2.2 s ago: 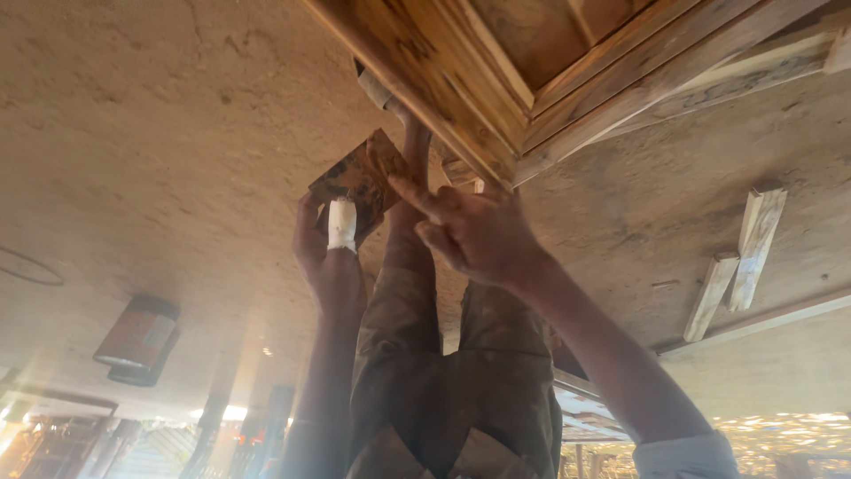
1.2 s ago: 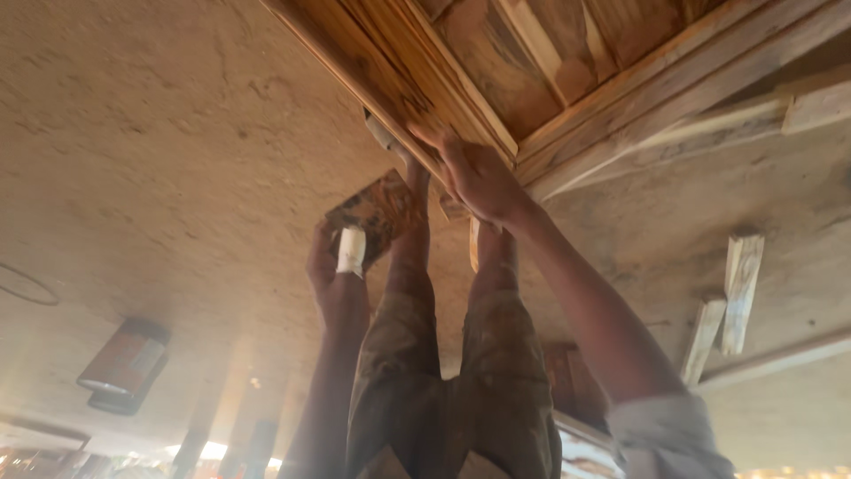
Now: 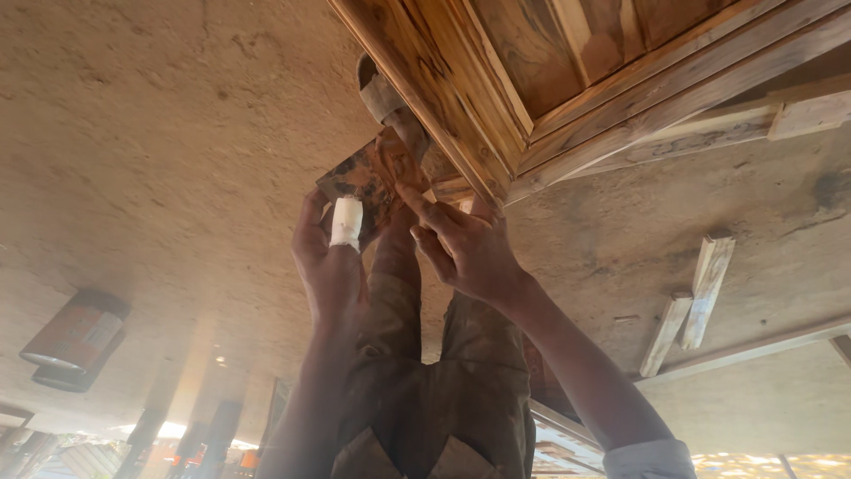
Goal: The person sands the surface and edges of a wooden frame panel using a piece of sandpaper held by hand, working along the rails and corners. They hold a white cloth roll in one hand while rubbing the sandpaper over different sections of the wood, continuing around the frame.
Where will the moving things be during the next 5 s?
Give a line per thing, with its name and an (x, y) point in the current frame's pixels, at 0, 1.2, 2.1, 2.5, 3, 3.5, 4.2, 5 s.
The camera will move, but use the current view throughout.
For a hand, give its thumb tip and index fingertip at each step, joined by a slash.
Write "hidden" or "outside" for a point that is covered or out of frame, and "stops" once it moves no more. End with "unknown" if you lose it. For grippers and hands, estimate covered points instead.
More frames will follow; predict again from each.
metal scraper plate smeared with brown wood filler: (368, 184) (351, 187) (359, 198) (360, 194) (379, 196) (376, 195) (396, 204) (395, 214)
left hand: (351, 218)/(339, 180) (326, 216)/(316, 184) (330, 222)/(324, 194) (331, 220)/(324, 191) (353, 226)/(344, 196) (361, 229)/(349, 194) (368, 241)/(352, 208) (374, 242)/(359, 214)
right hand: (414, 230)/(404, 183) (435, 151)/(444, 117) (459, 121)/(431, 95) (460, 121)/(431, 93) (453, 141)/(431, 106) (442, 219)/(405, 187) (466, 167)/(446, 140) (462, 240)/(440, 205)

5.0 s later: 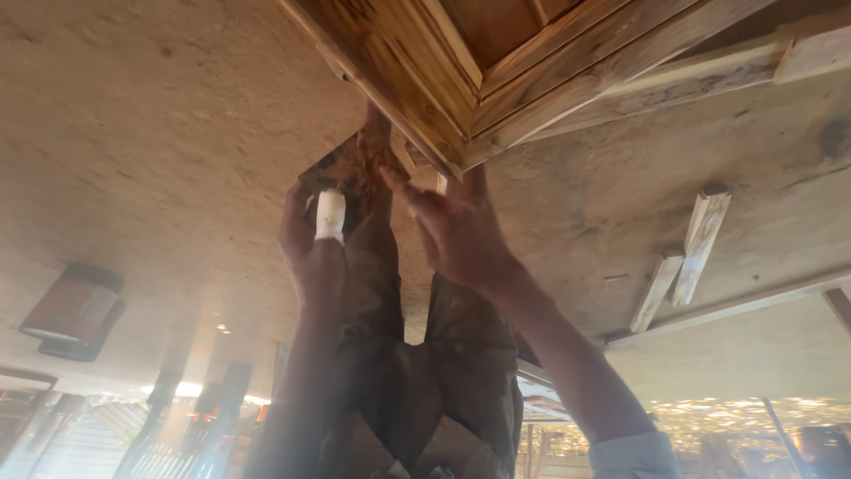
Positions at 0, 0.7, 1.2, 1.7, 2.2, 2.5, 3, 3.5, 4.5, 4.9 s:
metal scraper plate smeared with brown wood filler: (348, 178) (359, 190) (352, 182) (352, 187) (350, 188) (344, 186) (367, 174) (359, 189) (360, 186) (372, 189)
left hand: (326, 209)/(308, 180) (333, 219)/(326, 191) (325, 215)/(310, 185) (331, 210)/(330, 183) (324, 222)/(311, 187) (312, 219)/(295, 190) (343, 199)/(337, 171) (331, 218)/(313, 185) (332, 210)/(320, 178) (346, 216)/(341, 186)
right hand: (416, 205)/(386, 166) (431, 159)/(421, 128) (424, 163)/(425, 128) (382, 225)/(376, 181) (438, 169)/(439, 141) (414, 171)/(421, 124) (446, 179)/(443, 162) (425, 225)/(424, 200) (482, 212)/(481, 182) (476, 218)/(470, 186)

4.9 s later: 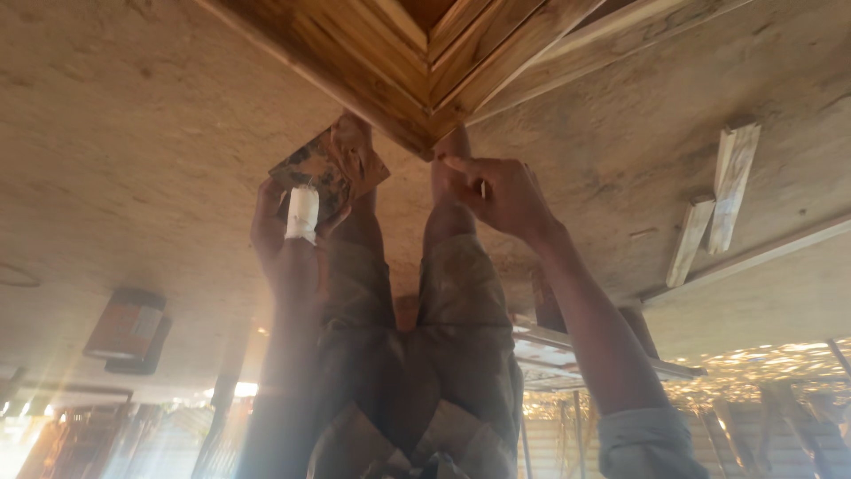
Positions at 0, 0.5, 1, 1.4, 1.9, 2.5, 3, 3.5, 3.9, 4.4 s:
metal scraper plate smeared with brown wood filler: (328, 170) (329, 180) (343, 195) (339, 197) (357, 201) (335, 195) (335, 197) (330, 203) (337, 208) (363, 212)
left hand: (305, 202)/(295, 171) (306, 202)/(302, 174) (322, 205)/(325, 187) (317, 209)/(328, 193) (337, 214)/(344, 194) (314, 207)/(323, 191) (310, 209)/(318, 189) (303, 216)/(312, 193) (309, 220)/(319, 195) (339, 222)/(347, 201)
right hand: (453, 187)/(441, 153) (458, 207)/(457, 171) (400, 256)/(420, 216) (364, 258)/(396, 221) (390, 259)/(410, 246) (411, 217)/(429, 187) (417, 205)/(431, 182) (393, 214)/(395, 177) (417, 201)/(431, 174) (440, 194)/(434, 182)

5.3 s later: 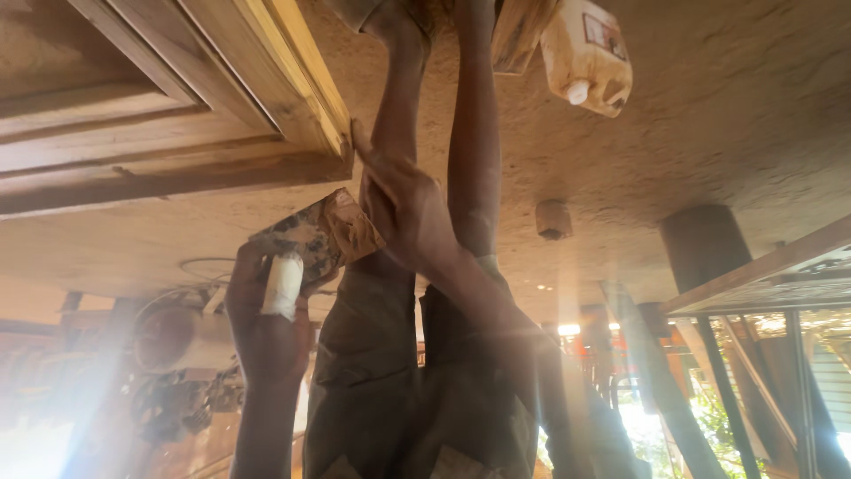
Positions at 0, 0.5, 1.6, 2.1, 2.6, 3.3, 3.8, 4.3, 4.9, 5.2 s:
metal scraper plate smeared with brown wood filler: (318, 238) (311, 238) (300, 216) (306, 214) (295, 221) (294, 220) (278, 219) (302, 223) (363, 209) (373, 207)
left hand: (289, 266)/(285, 248) (282, 275)/(277, 257) (270, 252)/(258, 220) (276, 255)/(264, 222) (260, 259)/(255, 228) (270, 270)/(252, 232) (267, 268)/(243, 239) (306, 259)/(288, 239) (364, 251)/(353, 223) (377, 240)/(368, 215)
right hand: (379, 184)/(360, 131) (382, 186)/(362, 141) (391, 187)/(366, 151) (393, 204)/(370, 163) (418, 191)/(391, 146) (394, 188)/(362, 141) (397, 213)/(375, 197) (375, 240)/(319, 199) (342, 231)/(293, 197) (265, 218)/(218, 187)

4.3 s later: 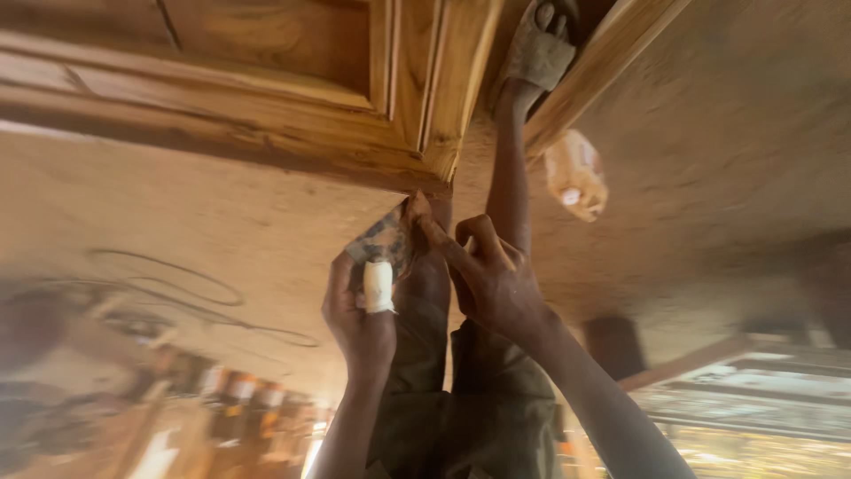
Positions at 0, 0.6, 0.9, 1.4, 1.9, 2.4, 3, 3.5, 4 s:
metal scraper plate smeared with brown wood filler: (388, 239) (427, 243) (424, 244) (427, 234) (425, 226) (428, 223) (429, 221) (426, 219) (422, 226)
left hand: (380, 270)/(373, 249) (416, 277)/(407, 253) (417, 273)/(414, 250) (417, 253)/(416, 233) (419, 248)/(412, 226) (425, 245)/(416, 226) (423, 243)/(420, 224) (417, 237)/(417, 218) (417, 246)/(415, 228)
right hand: (447, 268)/(428, 224) (431, 253)/(405, 217) (396, 226)/(373, 193) (379, 145)/(335, 94) (369, 149)/(354, 119) (350, 32)/(346, 37) (399, 127)/(347, 111) (420, 134)/(371, 103) (456, 177)/(416, 143)

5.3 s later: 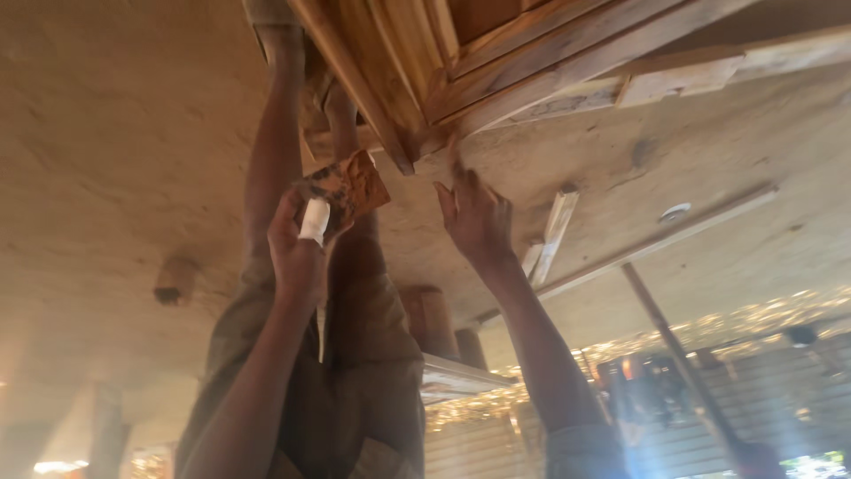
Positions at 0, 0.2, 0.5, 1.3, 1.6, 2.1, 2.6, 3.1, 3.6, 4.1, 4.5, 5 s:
metal scraper plate smeared with brown wood filler: (344, 192) (343, 195) (332, 204) (233, 187) (206, 177) (190, 165) (180, 152) (414, 127) (528, 137) (531, 171) (531, 161) (530, 155)
left hand: (319, 210)/(319, 188) (319, 211)/(319, 188) (302, 225)/(299, 197) (205, 201)/(208, 175) (173, 188)/(174, 164) (145, 170)/(156, 141) (125, 168)/(139, 136) (385, 151)/(392, 119) (514, 154)/(508, 122) (518, 181)/(518, 161) (513, 163)/(517, 146) (517, 157)/(516, 140)
right hand: (444, 185)/(452, 161) (432, 227)/(433, 206) (356, 234)/(358, 187) (551, 80)/(570, 59) (536, 81)/(582, 43) (554, 71)/(605, 26) (497, 115)/(547, 57) (474, 188)/(516, 110) (634, 178)/(751, 114) (618, 74)/(661, 10) (605, 92)/(637, 22) (607, 72)/(644, 3)

